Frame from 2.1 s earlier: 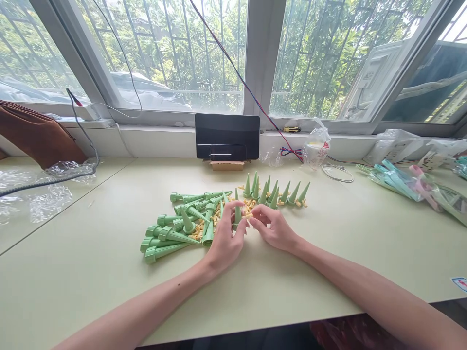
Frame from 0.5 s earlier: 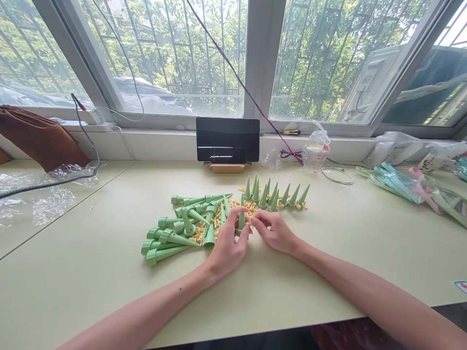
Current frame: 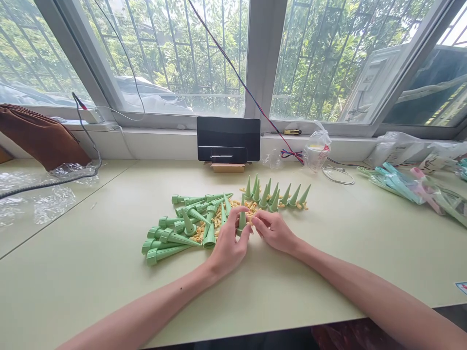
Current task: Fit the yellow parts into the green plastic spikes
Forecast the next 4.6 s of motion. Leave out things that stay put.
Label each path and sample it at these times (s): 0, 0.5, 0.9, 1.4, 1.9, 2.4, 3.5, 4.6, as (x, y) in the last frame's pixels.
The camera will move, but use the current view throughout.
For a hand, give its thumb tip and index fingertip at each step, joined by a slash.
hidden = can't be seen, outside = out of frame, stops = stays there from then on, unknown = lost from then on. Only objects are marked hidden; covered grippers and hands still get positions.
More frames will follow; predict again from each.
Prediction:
left hand: (251, 225)/(250, 213) (250, 226)/(249, 210) (251, 227)/(249, 211) (250, 225)/(249, 209) (250, 226)/(248, 210) (250, 227)/(249, 210) (250, 227)/(251, 212) (252, 227)/(257, 221)

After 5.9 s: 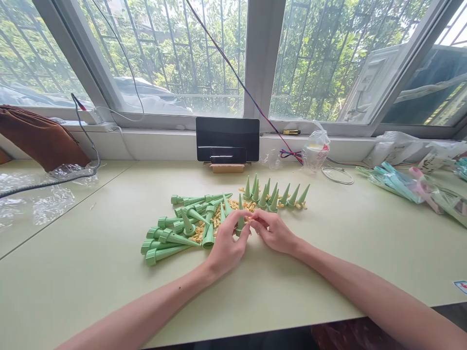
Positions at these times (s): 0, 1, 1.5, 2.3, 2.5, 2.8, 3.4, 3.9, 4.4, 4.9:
left hand: (250, 225)/(254, 216) (250, 226)/(256, 221) (250, 226)/(256, 221) (251, 225)/(256, 221) (252, 225)/(255, 221) (251, 226)/(255, 222) (252, 226)/(256, 221) (250, 227)/(255, 218) (251, 228)/(249, 202) (252, 226)/(244, 200)
right hand: (252, 222)/(253, 229) (253, 222)/(257, 231) (253, 222)/(256, 234) (253, 220)/(255, 234) (253, 221)/(255, 235) (253, 219)/(257, 234) (253, 219)/(256, 235) (254, 218)/(256, 235) (253, 217)/(261, 234) (253, 215)/(265, 231)

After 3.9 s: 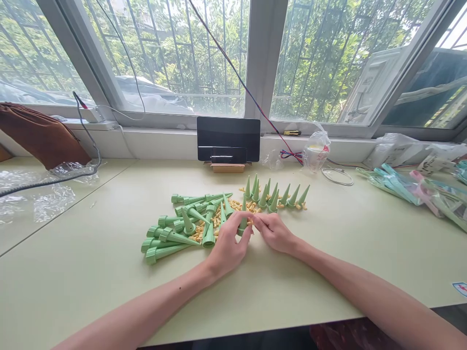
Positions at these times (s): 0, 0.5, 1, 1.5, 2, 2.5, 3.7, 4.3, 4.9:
small yellow valve: (250, 222) (251, 222) (253, 221) (253, 220) (252, 220) (249, 218) (253, 231) (257, 233) (258, 235)
left hand: (250, 227)/(255, 218) (251, 228)/(249, 202) (252, 226)/(244, 199) (252, 226)/(252, 214) (252, 225)/(252, 213) (247, 216)/(252, 210) (252, 219)/(259, 215) (253, 220)/(254, 217) (250, 222)/(252, 221)
right hand: (253, 218)/(255, 235) (253, 217)/(261, 234) (253, 215)/(265, 231) (253, 213)/(267, 229) (253, 214)/(266, 230) (250, 221)/(254, 228) (253, 232)/(263, 238) (257, 230)/(262, 242) (257, 232)/(261, 244)

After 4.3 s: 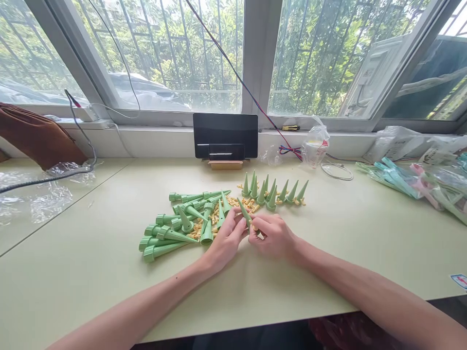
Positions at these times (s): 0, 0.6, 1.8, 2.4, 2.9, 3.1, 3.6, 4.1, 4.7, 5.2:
green plastic spike: (247, 217) (244, 216) (249, 223) (258, 221) (266, 209) (266, 209) (264, 211) (268, 211) (270, 211) (272, 212)
small yellow valve: (255, 229) (256, 231) hidden hidden (267, 216) (267, 215) (272, 217) hidden hidden hidden
left hand: (251, 217)/(252, 214) (248, 219)/(250, 218) (255, 227)/(263, 221) (254, 225)/(257, 222) (253, 226)/(256, 227) stops
right hand: (255, 227)/(260, 238) (255, 229)/(259, 241) (250, 217)/(251, 216) (262, 204)/(269, 217) (270, 193)/(280, 206) (270, 192)/(280, 204) (270, 192)/(278, 205) (268, 194)/(276, 202) (272, 191)/(279, 204) (272, 191)/(280, 196)

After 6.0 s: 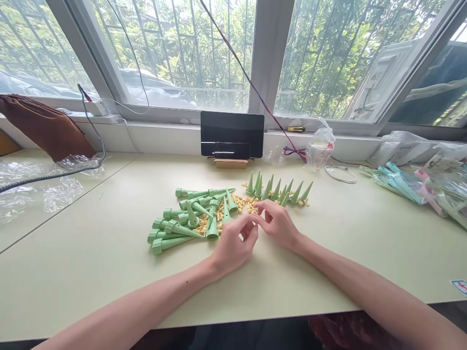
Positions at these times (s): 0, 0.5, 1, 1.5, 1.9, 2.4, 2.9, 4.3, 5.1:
green plastic spike: (231, 202) (231, 202) (231, 202) (235, 207) (241, 212) (248, 213) (252, 204) (249, 214) (247, 210)
left hand: (256, 228)/(262, 229) (264, 251)/(270, 261) (262, 253)/(265, 265) (261, 255)/(266, 266) (261, 255)/(263, 266) (262, 250)/(264, 260) (255, 221)/(253, 223) (250, 209)/(255, 213) (249, 209)/(250, 214)
right hand: (254, 215)/(253, 212) (252, 222)/(237, 210) (247, 222)/(235, 212) (244, 223)/(236, 212) (242, 222)/(243, 214) (249, 221)/(253, 219) (254, 216)/(262, 219) (248, 222)/(250, 204) (249, 220)/(248, 199)

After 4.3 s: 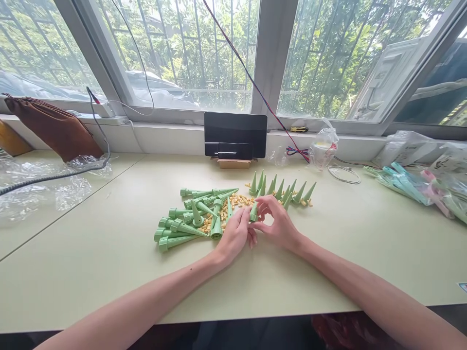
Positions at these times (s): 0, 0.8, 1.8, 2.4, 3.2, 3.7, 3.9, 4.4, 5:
green plastic spike: (253, 213) (251, 210) (254, 208) (258, 212) (255, 208) (254, 207) (252, 206) stops
left hand: (254, 209)/(259, 212) (253, 208)/(254, 214) (257, 213)/(254, 211) (263, 218)/(261, 215) (259, 215)/(256, 213) (260, 213)/(257, 213) (258, 212)/(256, 212) (255, 209)/(253, 210) (253, 209)/(253, 209)
right hand: (251, 222)/(253, 204) (253, 220)/(252, 198) (261, 214)/(258, 204) (269, 215)/(259, 208) (263, 214)/(258, 208) (261, 213)/(256, 209) stops

